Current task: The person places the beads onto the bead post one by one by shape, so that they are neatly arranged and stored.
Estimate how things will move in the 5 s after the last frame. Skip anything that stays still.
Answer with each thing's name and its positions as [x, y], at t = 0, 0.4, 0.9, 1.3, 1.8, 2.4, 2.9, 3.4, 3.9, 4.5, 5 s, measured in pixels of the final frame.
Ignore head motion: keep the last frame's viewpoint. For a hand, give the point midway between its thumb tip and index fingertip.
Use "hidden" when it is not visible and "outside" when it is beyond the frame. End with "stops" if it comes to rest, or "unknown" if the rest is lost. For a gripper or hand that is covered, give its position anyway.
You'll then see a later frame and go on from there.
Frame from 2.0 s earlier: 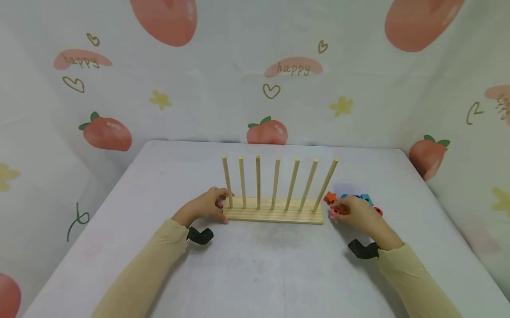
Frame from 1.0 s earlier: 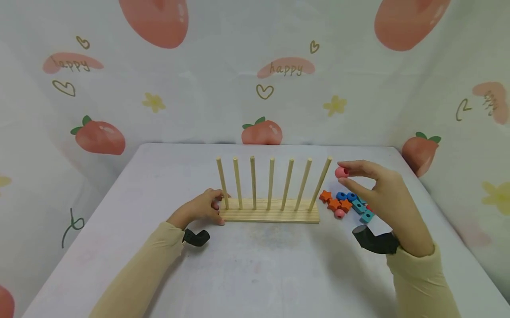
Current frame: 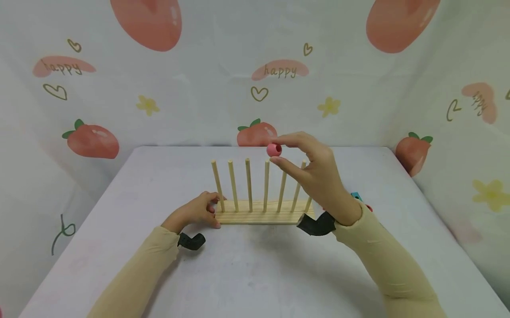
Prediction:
pink round bead: [273, 150] [250, 152] [245, 158] [246, 157] [247, 157] [247, 171] [251, 209] stops
right hand: [271, 153] [246, 153] [241, 160] [241, 160] [241, 160] [240, 160] [240, 161] [247, 155] [287, 149] [344, 164] [338, 182]

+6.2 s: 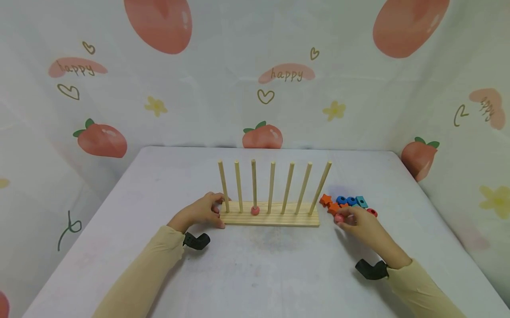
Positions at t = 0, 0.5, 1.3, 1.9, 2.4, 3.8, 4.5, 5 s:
pink round bead: [339, 219] [338, 221] [338, 216] [336, 196] [328, 190] [278, 164] [255, 151] [251, 155]
right hand: [337, 222] [335, 225] [334, 221] [332, 199] [324, 195] [275, 166] [253, 152] [248, 158]

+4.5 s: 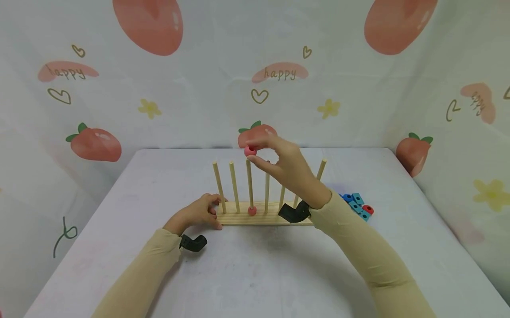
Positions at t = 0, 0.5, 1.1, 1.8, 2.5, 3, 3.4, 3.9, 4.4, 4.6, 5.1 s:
pink round bead: [250, 151] [246, 156] [246, 157] [247, 157] [248, 158] [252, 207] stops
right hand: [247, 153] [242, 158] [242, 158] [242, 160] [243, 160] [242, 160] [244, 156] [263, 149] [304, 151] [324, 155] [350, 171]

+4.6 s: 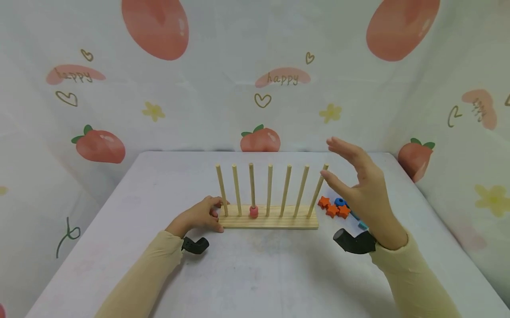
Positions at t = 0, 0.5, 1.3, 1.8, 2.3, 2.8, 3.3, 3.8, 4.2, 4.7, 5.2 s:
teal cube bead: [363, 226] [363, 226] [363, 226] [364, 222] [364, 221] [364, 222] [366, 220] [363, 212] [354, 210] [346, 205] [341, 201]
right hand: [327, 159] [352, 175] [361, 208] [364, 222] [363, 222] [363, 224] [364, 222] [360, 215] [351, 211] [340, 206] [335, 202]

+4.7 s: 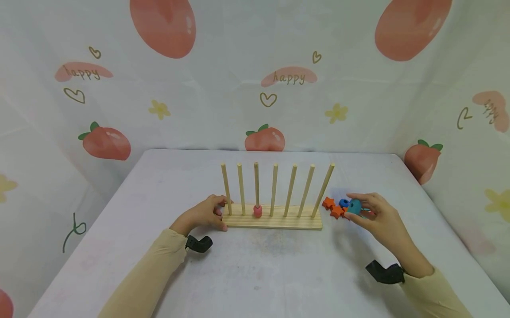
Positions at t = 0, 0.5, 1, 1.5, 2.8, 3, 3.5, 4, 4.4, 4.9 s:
teal cube bead: [354, 207] [348, 202] [349, 189] [339, 178] [309, 161] [300, 158] [283, 157] [280, 157] [278, 159] [276, 162]
right hand: [345, 207] [341, 203] [341, 192] [331, 180] [300, 164] [292, 161] [275, 162] [271, 162] [268, 163] [266, 166]

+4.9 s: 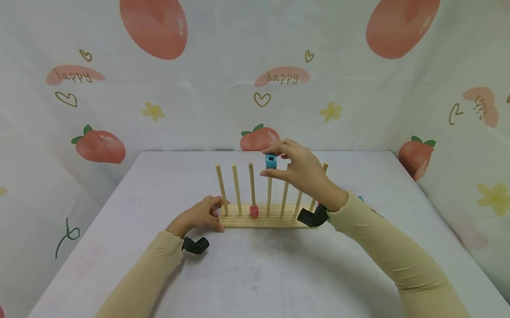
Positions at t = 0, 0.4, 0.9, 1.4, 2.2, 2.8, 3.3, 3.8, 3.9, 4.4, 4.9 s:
teal cube bead: [271, 162] [270, 162] [270, 165] [268, 215] stops
right hand: [261, 166] [261, 167] [260, 170] [261, 170] [271, 160] [316, 164] [345, 169] [353, 179] [355, 182] [359, 192] [357, 199]

